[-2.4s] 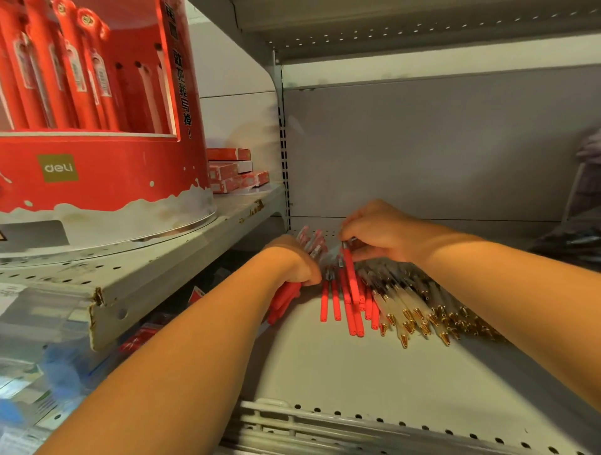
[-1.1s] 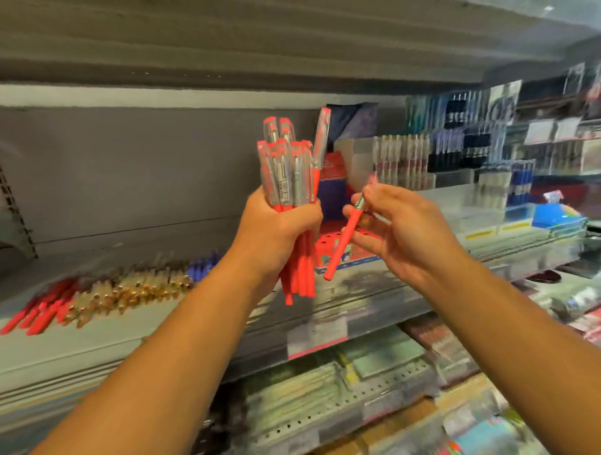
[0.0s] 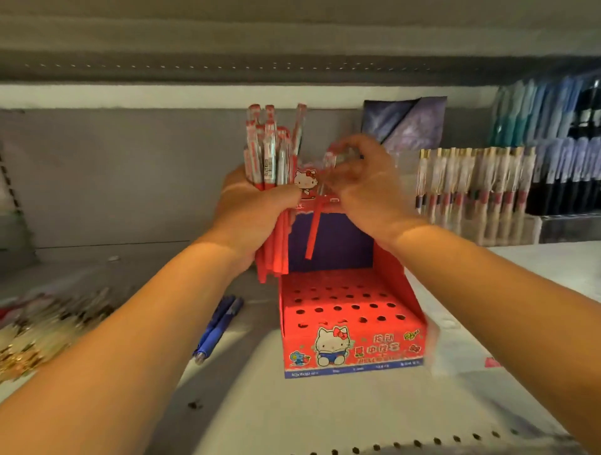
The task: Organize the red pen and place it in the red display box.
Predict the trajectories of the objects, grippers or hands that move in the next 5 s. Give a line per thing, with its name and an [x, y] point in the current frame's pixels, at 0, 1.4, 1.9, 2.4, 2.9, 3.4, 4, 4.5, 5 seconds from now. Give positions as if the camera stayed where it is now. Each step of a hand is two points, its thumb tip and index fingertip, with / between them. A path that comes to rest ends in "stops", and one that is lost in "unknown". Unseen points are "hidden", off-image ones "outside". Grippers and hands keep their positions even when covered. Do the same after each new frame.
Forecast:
bunch of red pens: [273, 192] [278, 232] [259, 221] [265, 221] [262, 221] [268, 227] [270, 224] [265, 225] [274, 227]
red pen with clear cap: [319, 206] hidden [285, 264] stops
red pen with clear cap: hidden [307, 216] [325, 220] [314, 238] [319, 239] [306, 249] [303, 257] stops
red pen with clear cap: hidden hidden hidden hidden hidden hidden [301, 229] [325, 233] [321, 248]
left hand: [296, 201]/[293, 192] [295, 246]/[296, 237] [278, 225]/[279, 216] [285, 228]/[285, 219] [283, 226]/[282, 215] [290, 231]/[287, 226] [299, 226]/[304, 215] [290, 224]/[288, 224] [304, 227]/[298, 222]
right hand: [321, 176]/[327, 152] [317, 189]/[319, 181] [328, 183]/[345, 174] [311, 210]/[329, 191] [314, 214]/[334, 195] [314, 233]/[304, 219] [316, 202]/[310, 179] [336, 201]/[331, 185] [328, 226]/[317, 215]

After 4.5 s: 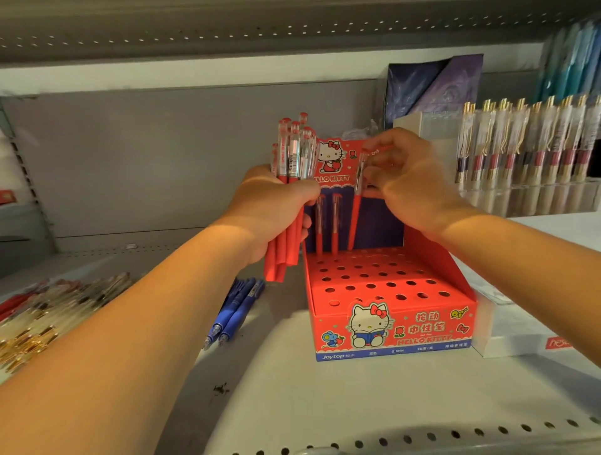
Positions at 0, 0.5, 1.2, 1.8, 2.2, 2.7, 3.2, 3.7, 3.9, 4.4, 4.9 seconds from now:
bunch of red pens: [289, 197] [299, 198] [304, 205] [288, 201] [293, 202] [299, 207] [299, 206] [303, 208] [302, 206] [289, 204] [298, 207]
red pen with clear cap: [357, 202] [349, 222] stops
red pen with clear cap: hidden hidden [328, 201] [370, 200] [365, 209] [364, 222] stops
red pen with clear cap: hidden hidden hidden hidden hidden hidden hidden hidden [322, 218] [377, 207] [383, 207]
left hand: [316, 195]/[314, 195] [332, 198]/[325, 192] [344, 202]/[337, 199] [318, 185]/[317, 185] [321, 188]/[320, 190] [330, 192]/[327, 193] [333, 192]/[330, 192] [339, 195]/[337, 194] [340, 190]/[337, 191] [313, 195]/[314, 201] [328, 198]/[325, 207]
right hand: [365, 170]/[361, 150] [354, 200]/[344, 188] [336, 176]/[337, 155] [371, 165]/[366, 144] [370, 174]/[362, 154] [358, 182]/[360, 179] [374, 181]/[361, 174] [334, 187]/[330, 178] [339, 179]/[338, 176] [372, 146]/[370, 143] [378, 155]/[377, 152]

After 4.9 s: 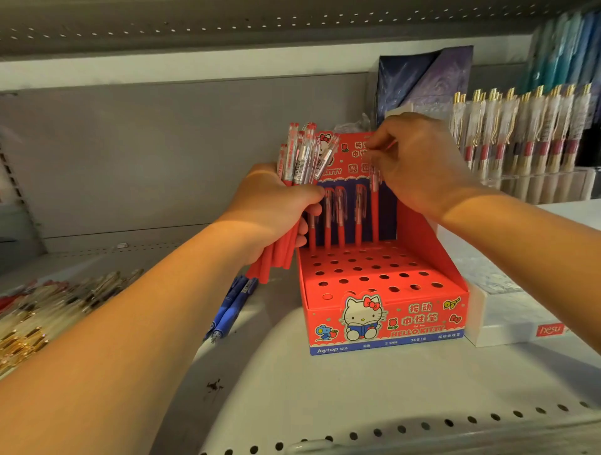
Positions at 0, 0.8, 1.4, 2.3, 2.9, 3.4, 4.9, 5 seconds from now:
bunch of red pens: [290, 201] [294, 198] [288, 195] [285, 198] [285, 198] [293, 198] [281, 192] [283, 192]
red pen with clear cap: [375, 200] [373, 213] [366, 218] stops
red pen with clear cap: hidden hidden [336, 168] [381, 199] [386, 212] [381, 220] stops
red pen with clear cap: hidden hidden hidden hidden hidden [310, 198] [332, 209] [332, 209]
left hand: [319, 191]/[317, 200] [327, 184]/[323, 185] [323, 174]/[320, 181] [313, 189]/[310, 186] [315, 191]/[312, 189] [332, 185]/[327, 181] [314, 150]/[303, 168] [317, 152]/[306, 164]
right hand: [370, 148]/[369, 144] [377, 178]/[371, 175] [363, 132]/[369, 109] [377, 159]/[370, 141] [398, 171]/[389, 162] [324, 172]/[317, 162] [347, 163]/[355, 157] [347, 163]/[353, 156]

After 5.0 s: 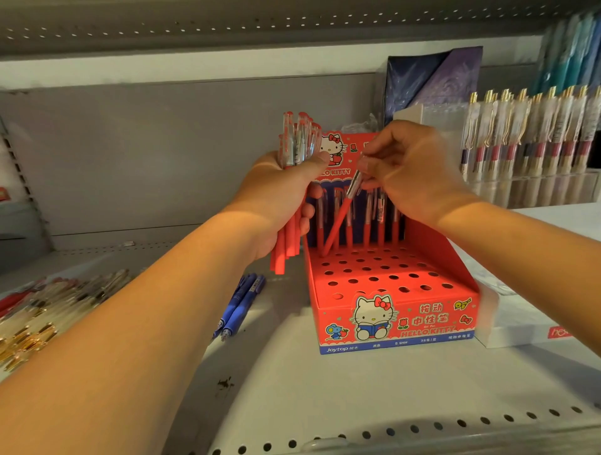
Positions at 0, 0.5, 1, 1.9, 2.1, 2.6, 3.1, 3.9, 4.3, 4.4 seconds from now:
bunch of red pens: [293, 191] [296, 190] [302, 196] [285, 189] [286, 189] [293, 191] [308, 201] [300, 198] [305, 198] [306, 198]
red pen with clear cap: [345, 208] [321, 223] stops
red pen with clear cap: hidden hidden [329, 176] [362, 181] [352, 198] [338, 218] [337, 224] stops
red pen with clear cap: hidden hidden hidden hidden hidden hidden [333, 184] [370, 181] [362, 199] [362, 198]
left hand: [328, 151]/[316, 164] [333, 157]/[324, 167] [344, 167]/[339, 168] [314, 156]/[308, 154] [319, 156]/[308, 158] [324, 159]/[315, 164] [350, 172]/[343, 173] [337, 166]/[330, 168] [342, 166]/[337, 168] [342, 167]/[335, 169]
right hand: [357, 163]/[364, 156] [337, 216]/[309, 200] [342, 155]/[338, 165] [392, 133]/[384, 125] [368, 156]/[362, 145] [341, 189]/[326, 181] [353, 153]/[341, 153] [379, 129]/[385, 127] [358, 163]/[373, 144] [358, 165]/[371, 141]

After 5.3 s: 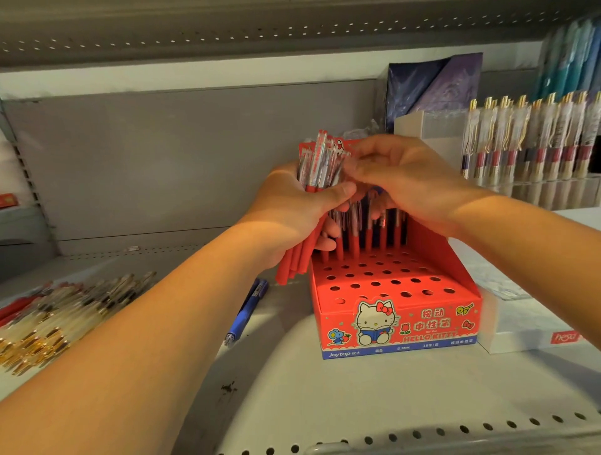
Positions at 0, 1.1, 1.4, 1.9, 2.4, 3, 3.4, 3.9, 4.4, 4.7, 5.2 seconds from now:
bunch of red pens: [307, 205] [294, 200] [300, 200] [306, 205] [311, 208] [300, 197] [305, 202] [306, 205] [309, 212] [300, 207] [299, 201]
red pen with clear cap: [329, 197] [370, 210] [372, 218] [376, 222] stops
red pen with clear cap: hidden hidden hidden hidden [334, 199] [387, 197] [386, 207] [389, 221] stops
red pen with clear cap: hidden hidden hidden hidden hidden hidden hidden hidden [337, 198] [361, 191] [402, 209]
left hand: [352, 184]/[343, 182] [317, 180]/[316, 184] [316, 181]/[320, 176] [333, 176]/[336, 173] [345, 181]/[350, 174] [327, 163]/[328, 169] [332, 169]/[334, 172] [335, 169]/[337, 169] [348, 181]/[354, 182] [335, 169]/[337, 175] [330, 166]/[336, 179]
right hand: [342, 164]/[339, 163] [370, 174]/[359, 160] [373, 190]/[362, 179] [369, 186]/[377, 193] [351, 164]/[346, 144] [394, 144]/[375, 139] [388, 164]/[373, 157] [396, 196]/[387, 195] [350, 162]/[352, 147] [375, 142]/[368, 131] [394, 164]/[380, 154]

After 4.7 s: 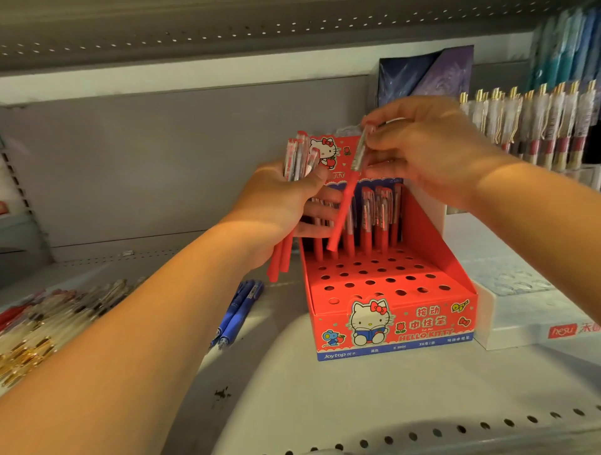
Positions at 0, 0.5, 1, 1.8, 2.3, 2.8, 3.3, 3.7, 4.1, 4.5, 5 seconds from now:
bunch of red pens: [291, 206] [290, 201] [285, 208] [303, 211] [285, 203] [283, 207] [287, 198] [299, 195] [285, 200] [283, 197] [294, 196]
red pen with clear cap: [349, 190] [393, 206] [394, 213] [399, 227] stops
red pen with clear cap: hidden hidden hidden hidden [329, 194] [333, 215] [319, 232] stops
red pen with clear cap: hidden hidden hidden hidden hidden hidden hidden [309, 188] [321, 182] [345, 201] [343, 206]
left hand: [325, 167]/[329, 174] [321, 164]/[327, 177] [315, 176]/[316, 179] [332, 177]/[342, 178] [312, 173]/[326, 174] [299, 172]/[313, 179] [304, 160]/[303, 162] [321, 156]/[331, 151] [310, 158]/[327, 158] [290, 158]/[310, 158] [309, 147]/[312, 147]
right hand: [366, 139]/[358, 128] [387, 161]/[372, 150] [397, 179]/[382, 167] [362, 166]/[343, 160] [346, 146]/[351, 140] [335, 174]/[342, 159] [328, 204]/[314, 196] [330, 172]/[322, 154] [346, 141]/[341, 141] [351, 154]/[354, 139] [347, 167]/[346, 149]

